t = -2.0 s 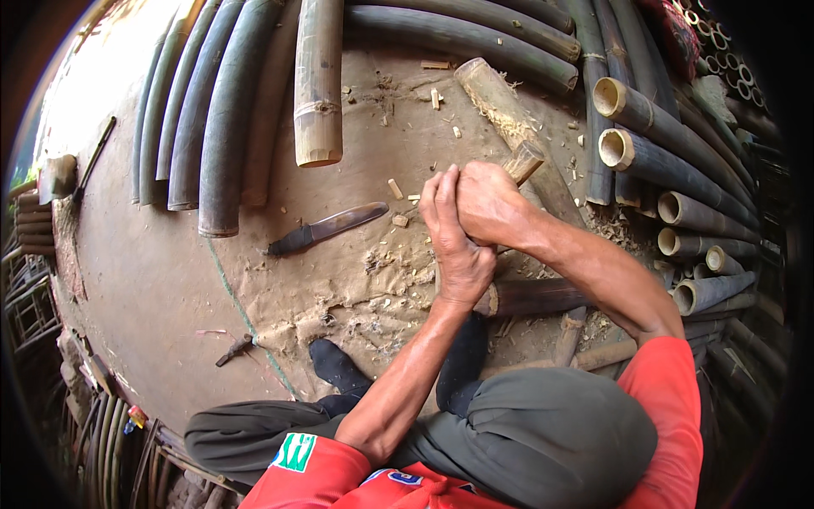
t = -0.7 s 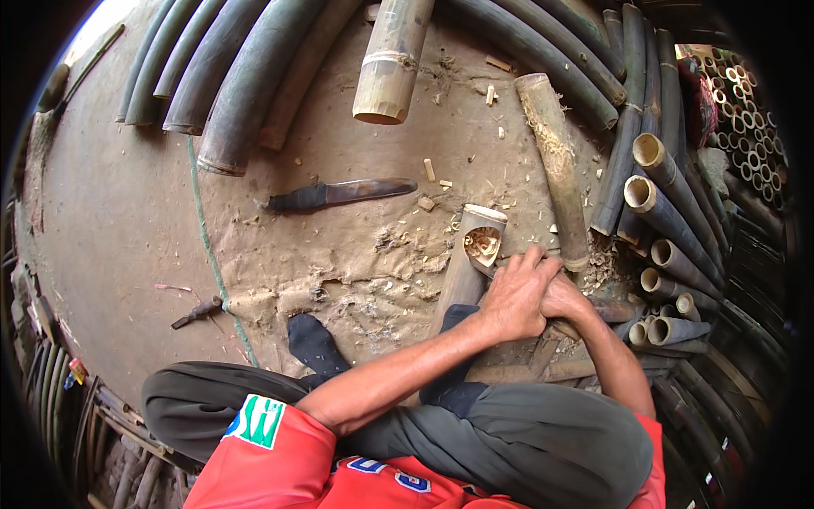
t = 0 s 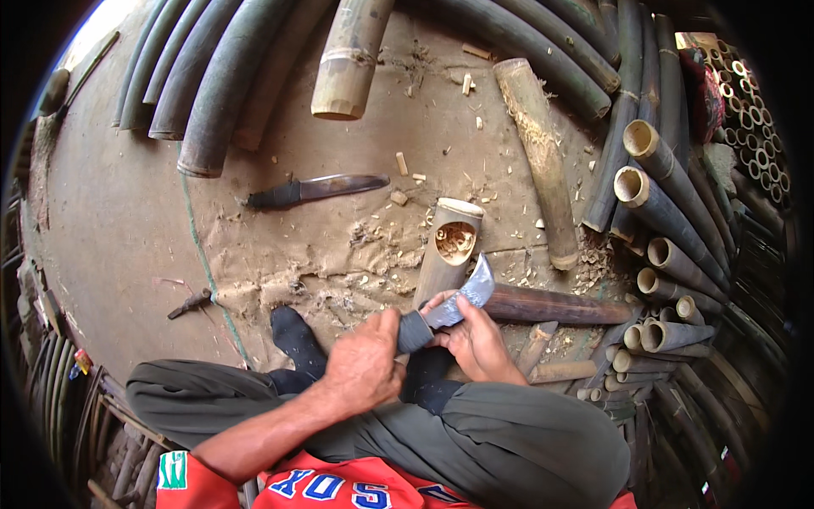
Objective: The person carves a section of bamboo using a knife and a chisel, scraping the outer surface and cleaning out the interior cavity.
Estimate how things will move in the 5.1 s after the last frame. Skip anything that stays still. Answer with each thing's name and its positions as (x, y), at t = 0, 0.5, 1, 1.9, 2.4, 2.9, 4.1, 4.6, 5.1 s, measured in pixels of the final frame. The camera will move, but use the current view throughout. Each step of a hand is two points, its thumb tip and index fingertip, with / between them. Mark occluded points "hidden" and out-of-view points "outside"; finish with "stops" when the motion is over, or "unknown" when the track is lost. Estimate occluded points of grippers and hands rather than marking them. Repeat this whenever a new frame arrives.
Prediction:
curved carving knife with wrapped wooden handle: (426, 323) (423, 300) (472, 315) (459, 255) (486, 277) (509, 295) (496, 243) (479, 299) (503, 270)
left hand: (396, 362)/(393, 316) (379, 333)/(370, 309) (473, 360)/(440, 334) (423, 256)/(431, 250) (435, 254)/(435, 254) (503, 320)/(545, 293) (522, 256)/(521, 194) (485, 310)/(515, 279) (515, 287)/(537, 225)
right hand: (459, 297)/(435, 300) (447, 274)/(420, 283) (467, 271)/(457, 298) (456, 242)/(440, 235) (458, 234)/(439, 226) (490, 278)/(490, 275) (493, 238)/(495, 231) (463, 297)/(466, 274) (502, 276)/(502, 257)

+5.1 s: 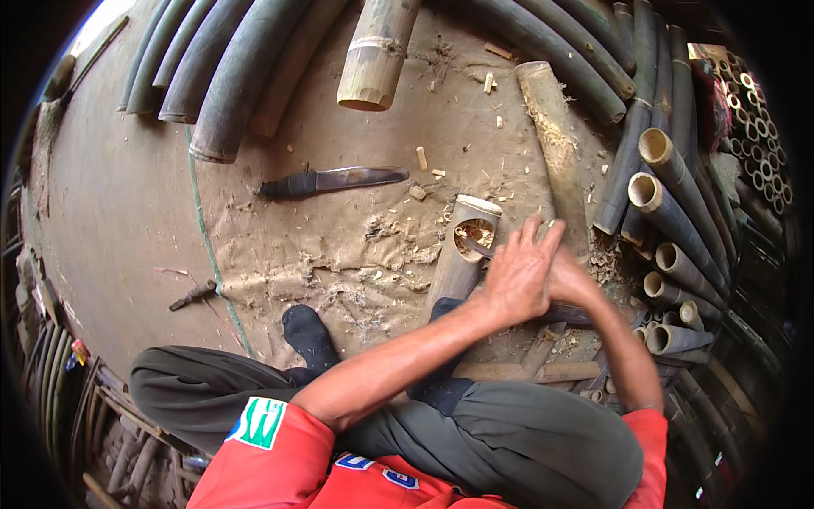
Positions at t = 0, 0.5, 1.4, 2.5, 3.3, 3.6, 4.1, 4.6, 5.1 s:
curved carving knife with wrapped wooden handle: (521, 270) (514, 288) (519, 179) (491, 151) stops
dark-handled chisel: (203, 291) (203, 291) (203, 291) (144, 293) (532, 295) (513, 288) (514, 286) (521, 291) (563, 222)
frayed wooden club mallet: (558, 155) (558, 155) (558, 155) (561, 149) (605, 340) (587, 359) (615, 375) (622, 346) (604, 330)
left hand: (531, 287)/(555, 227) (532, 304)/(557, 248) (427, 219)/(422, 182) (118, 306)/(120, 301) (542, 310)/(545, 291) (528, 311)/(523, 294) (529, 308)/(525, 292) (528, 305)/(528, 281) (582, 239)/(559, 230)
right hand: (517, 276)/(518, 257) (510, 292)/(510, 276) (503, 184)/(519, 180) (555, 197)/(582, 176) (580, 378)/(586, 326) (560, 391)/(577, 348) (574, 408)/(598, 368) (543, 393)/(591, 358) (553, 363)/(597, 335)

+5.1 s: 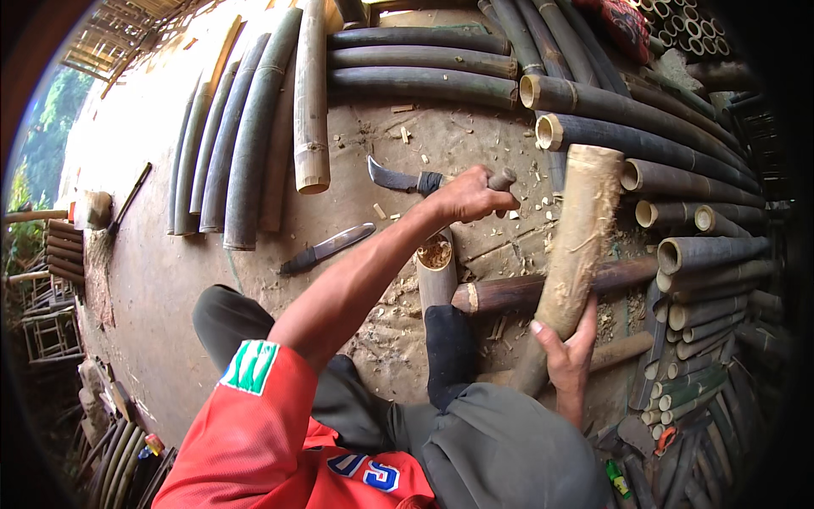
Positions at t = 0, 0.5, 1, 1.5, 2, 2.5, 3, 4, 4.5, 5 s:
dark-handled chisel: (473, 199) (462, 221) (441, 206) (444, 232) (348, 247) (356, 252) (372, 260) (376, 267) (379, 271) hidden
frayed wooden club mallet: (571, 267) (543, 236) (586, 206) (483, 226) (359, 211) (241, 272) (234, 275) (314, 271) (277, 270) (299, 287)
left hand: (512, 205)/(495, 211) (501, 235)/(488, 234) (507, 208)/(498, 207) (493, 228)/(499, 220) (341, 210)/(354, 216) (370, 220)/(371, 211) (379, 233)/(370, 217) (428, 235)/(419, 221) (412, 247)/(416, 249) (420, 250)/(404, 229)
right hand: (536, 325)/(583, 282) (532, 284)/(571, 217) (568, 277)/(622, 201) (514, 271)/(548, 188) (466, 247)/(418, 127) (391, 252)/(290, 187) (370, 265)/(280, 199) (435, 274)/(353, 205) (417, 264)/(336, 187) (420, 267)/(353, 227)

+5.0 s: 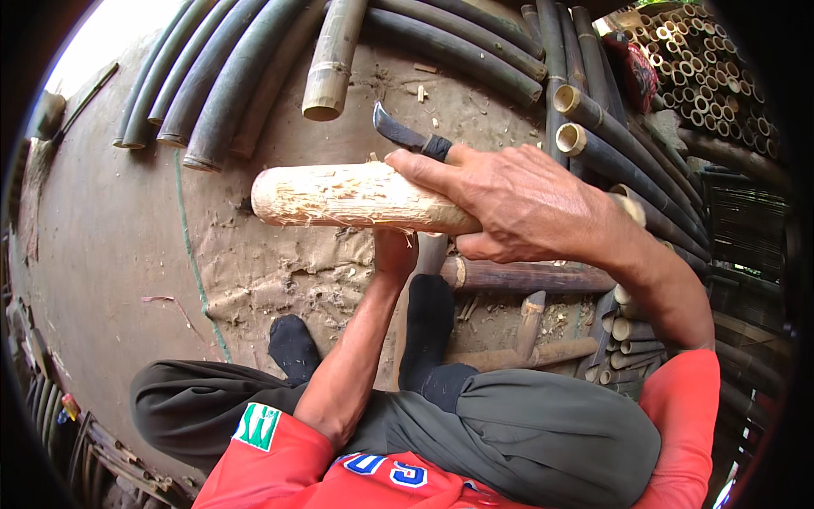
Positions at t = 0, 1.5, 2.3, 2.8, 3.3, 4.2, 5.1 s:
dark-handled chisel: hidden (441, 178) (345, 265) stops
frayed wooden club mallet: (407, 201) (507, 155) (547, 338) (580, 273) (573, 270) stops
long pale bamboo pole: (340, 32) (340, 32) (340, 32) outside outside (422, 27) (703, 87)
left hand: (415, 211)/(405, 185) (467, 164)/(461, 166) (294, 167)/(279, 167) (338, 102)/(296, 108) (423, 207)/(424, 213) (471, 196)/(461, 191) (748, 219)/(742, 95)
right hand: (475, 223)/(414, 157) (516, 218)/(530, 124) (531, 342)/(557, 333) (560, 278)/(588, 267) (440, 205)/(454, 179) (463, 322)/(492, 287) (443, 238)/(445, 196)

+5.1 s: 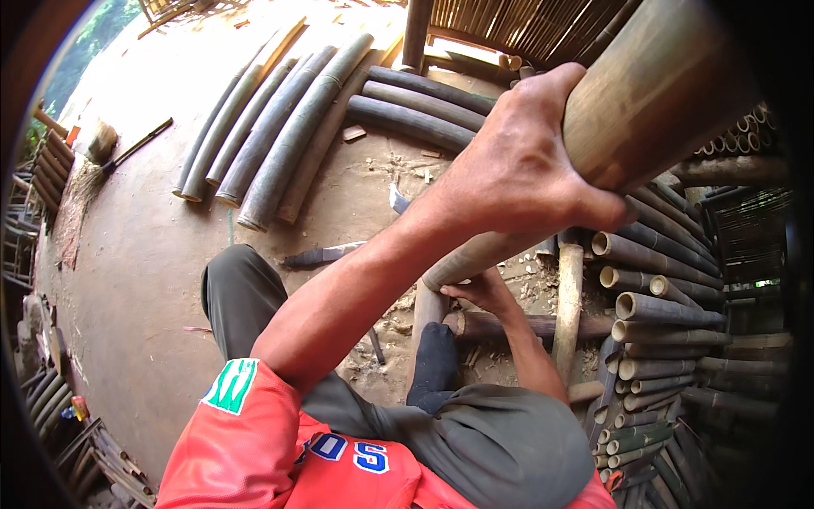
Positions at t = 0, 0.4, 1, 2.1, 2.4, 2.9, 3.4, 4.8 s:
curved carving knife with wrapped wooden handle: (403, 205) (403, 205) (403, 205) (403, 205) (403, 205) (403, 205) (435, 220) (514, 287)
long pale bamboo pole: (623, 121) (691, 211) (664, 284) (719, 342) (734, 248) (671, 79) (669, 278) (699, 176)
left hand: (619, 205)/(609, 115) (616, 267)/(610, 180) (606, 303)/(628, 235) (560, 343)/(611, 192) (467, 228)/(481, 148) (519, 283)/(510, 222) (535, 309)/(506, 195) (568, 314)/(565, 181)
right hand: (446, 293)/(448, 259) (550, 269)/(559, 214) (479, 270)/(485, 211) (772, 228)/(718, 121) (724, 169)/(658, 96) (457, 212)/(467, 201) (438, 233)/(444, 214) (523, 300)/(528, 296)

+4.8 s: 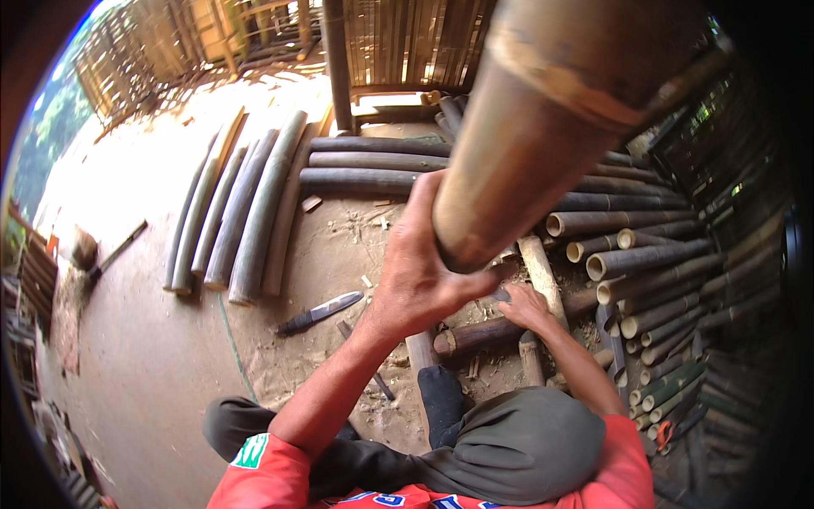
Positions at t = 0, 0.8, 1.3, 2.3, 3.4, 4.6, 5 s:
curved carving knife with wrapped wooden handle: (500, 295) (450, 279) (450, 279) (450, 279) (480, 286) (431, 310) (418, 305)
long pale bamboo pole: (534, 115) (428, 187) (417, 187) (237, 291) (233, 355) stops
left hand: (519, 274)/(478, 176) (482, 297)/(481, 246) (554, 247)/(522, 190) (366, 307)/(361, 294) (324, 328)/(308, 315) (427, 375)/(407, 363) (400, 356)/(389, 347)
right hand: (513, 304)/(516, 300) (504, 195)/(562, 134) (712, 108)/(588, 17) (500, 351)/(506, 316) (483, 294)/(484, 285) (440, 330)/(431, 342) (432, 328)/(419, 339)

